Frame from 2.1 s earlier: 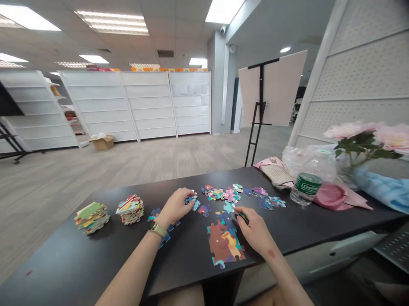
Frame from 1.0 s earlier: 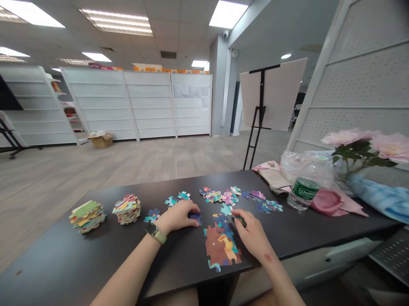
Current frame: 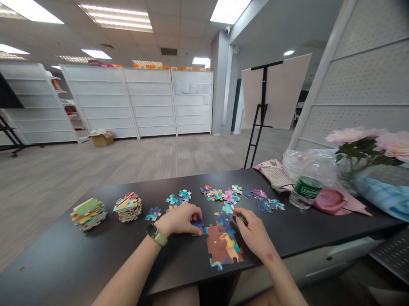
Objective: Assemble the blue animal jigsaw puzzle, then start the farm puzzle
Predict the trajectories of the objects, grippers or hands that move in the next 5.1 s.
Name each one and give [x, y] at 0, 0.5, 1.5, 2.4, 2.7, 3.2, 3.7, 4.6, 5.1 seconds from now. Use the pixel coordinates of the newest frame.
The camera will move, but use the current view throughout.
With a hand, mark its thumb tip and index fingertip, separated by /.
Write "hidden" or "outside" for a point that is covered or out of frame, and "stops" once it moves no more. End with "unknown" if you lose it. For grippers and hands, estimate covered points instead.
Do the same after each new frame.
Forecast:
dark blue and red puzzle piece: [206, 190] [206, 190] [206, 190] [206, 190] [206, 190] [206, 190] [204, 189] [199, 198] [198, 239]
left hand: [201, 237]/[200, 223] [201, 233]/[200, 219] [201, 228]/[201, 216] [193, 207]/[193, 201] [172, 194]/[174, 191] [185, 199]/[187, 194] [202, 195]/[211, 186] [198, 208]/[201, 193] [203, 243]/[199, 239]
right hand: [239, 217]/[233, 213] [239, 216]/[233, 213] [239, 217]/[233, 213] [230, 223]/[226, 224] [234, 219]/[228, 218] [238, 218]/[230, 216] stops

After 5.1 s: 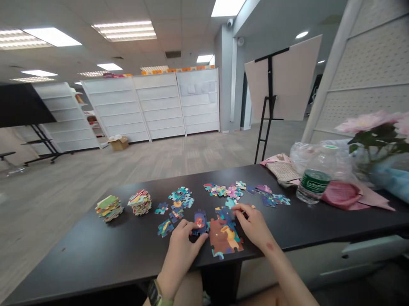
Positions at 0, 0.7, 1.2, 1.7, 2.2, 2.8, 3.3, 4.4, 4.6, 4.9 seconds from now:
teal and red puzzle piece: hidden hidden hidden [209, 187] [209, 187] [206, 190] [203, 250] [209, 247] hidden hidden
left hand: [206, 233]/[201, 231] [206, 240]/[211, 230] [207, 248]/[209, 228] [186, 229]/[182, 211] [209, 234]/[218, 222] [207, 197]/[212, 186] [211, 259]/[207, 247] [212, 272]/[215, 247] [218, 283]/[215, 247] [217, 264]/[212, 248]
right hand: [238, 211]/[232, 211] [238, 211]/[232, 212] [238, 212]/[232, 213] [237, 211]/[231, 212] [236, 211]/[230, 213] [237, 211]/[232, 213] [236, 213]/[230, 214] [239, 211]/[232, 213] [243, 208]/[237, 208] [252, 202]/[246, 198]

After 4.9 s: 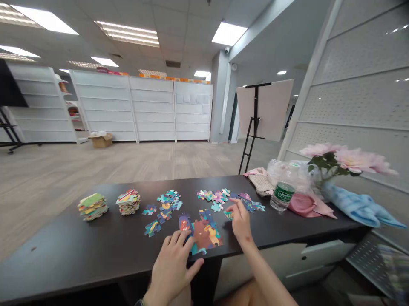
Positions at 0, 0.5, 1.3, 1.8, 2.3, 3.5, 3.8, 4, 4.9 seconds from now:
teal puzzle piece with yellow leaves: [229, 215] [230, 214] [230, 221] [228, 222] [217, 235] [211, 240] stops
green and yellow puzzle piece: hidden hidden hidden hidden hidden hidden hidden [206, 196] [213, 232]
left hand: [201, 258]/[197, 245] [200, 260]/[199, 235] [201, 260]/[199, 236] [208, 251]/[207, 227] [200, 230]/[201, 211] [211, 230]/[200, 214] [209, 231]/[200, 216] [206, 230]/[199, 216] [205, 228]/[199, 215]
right hand: [234, 205]/[229, 202] [245, 211]/[238, 207] [238, 220]/[230, 216] [227, 225]/[225, 218] [219, 237]/[212, 227] [220, 223]/[215, 219] [214, 198]/[210, 190] [208, 202]/[204, 193] [214, 223]/[216, 221]

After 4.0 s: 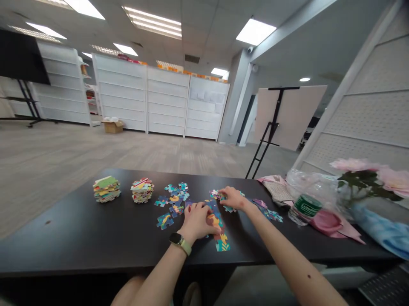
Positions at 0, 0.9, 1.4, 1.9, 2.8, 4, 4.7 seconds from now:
green and yellow puzzle piece: [222, 197] [233, 238] [246, 227] [248, 228] [249, 223] hidden [261, 229]
purple and teal puzzle piece: hidden hidden hidden hidden hidden [211, 194] [237, 236]
left hand: [221, 233]/[212, 216] [221, 231]/[212, 215] [186, 199]/[185, 193] [168, 222]/[169, 206] [240, 235]/[230, 215] [218, 222]/[220, 215] [221, 245]/[219, 225]
right hand: [221, 203]/[217, 193] [232, 227]/[231, 225] [246, 220]/[244, 219] [251, 219]/[247, 218] [247, 223]/[242, 216] [207, 187]/[208, 185] [231, 237]/[230, 233]

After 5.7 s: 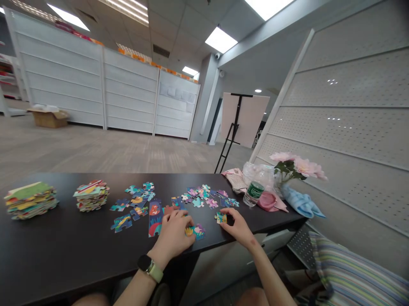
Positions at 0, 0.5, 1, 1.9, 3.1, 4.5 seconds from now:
green and yellow puzzle piece: [220, 218] [225, 210] [232, 213] stops
pink and purple puzzle piece: [222, 194] [222, 194] [209, 210] hidden [210, 230] [207, 215]
pink patterned puzzle piece: hidden hidden [203, 193] [196, 192] [219, 208] [219, 193]
right hand: [223, 223]/[221, 213] [223, 211]/[221, 206] [211, 212]/[209, 211] [196, 197]/[193, 191] [208, 226]/[203, 215] [220, 198]/[217, 186]

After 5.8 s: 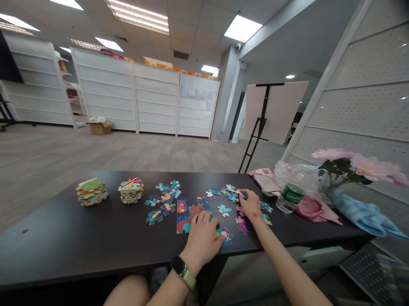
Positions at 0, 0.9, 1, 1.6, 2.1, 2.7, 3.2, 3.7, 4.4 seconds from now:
teal puzzle piece with white flower: [212, 194] [214, 196] [216, 200] [237, 227] [235, 231] [236, 235] stops
white and teal puzzle piece: hidden hidden hidden hidden hidden hidden [241, 196] [234, 191] [240, 208]
left hand: [224, 236]/[221, 228] [214, 200]/[218, 195] [217, 203]/[220, 196] [232, 231]/[236, 219] [226, 240]/[230, 229] [226, 239]/[233, 235] [204, 204]/[211, 202] [207, 208]/[213, 205] [228, 214]/[226, 208]
right hand: [241, 197]/[238, 193] [242, 203]/[237, 199] [241, 215]/[235, 210] [238, 224]/[234, 215] [239, 226]/[241, 234] [238, 228]/[243, 237] [255, 225]/[250, 226] [235, 193]/[231, 187] [245, 204]/[241, 200]

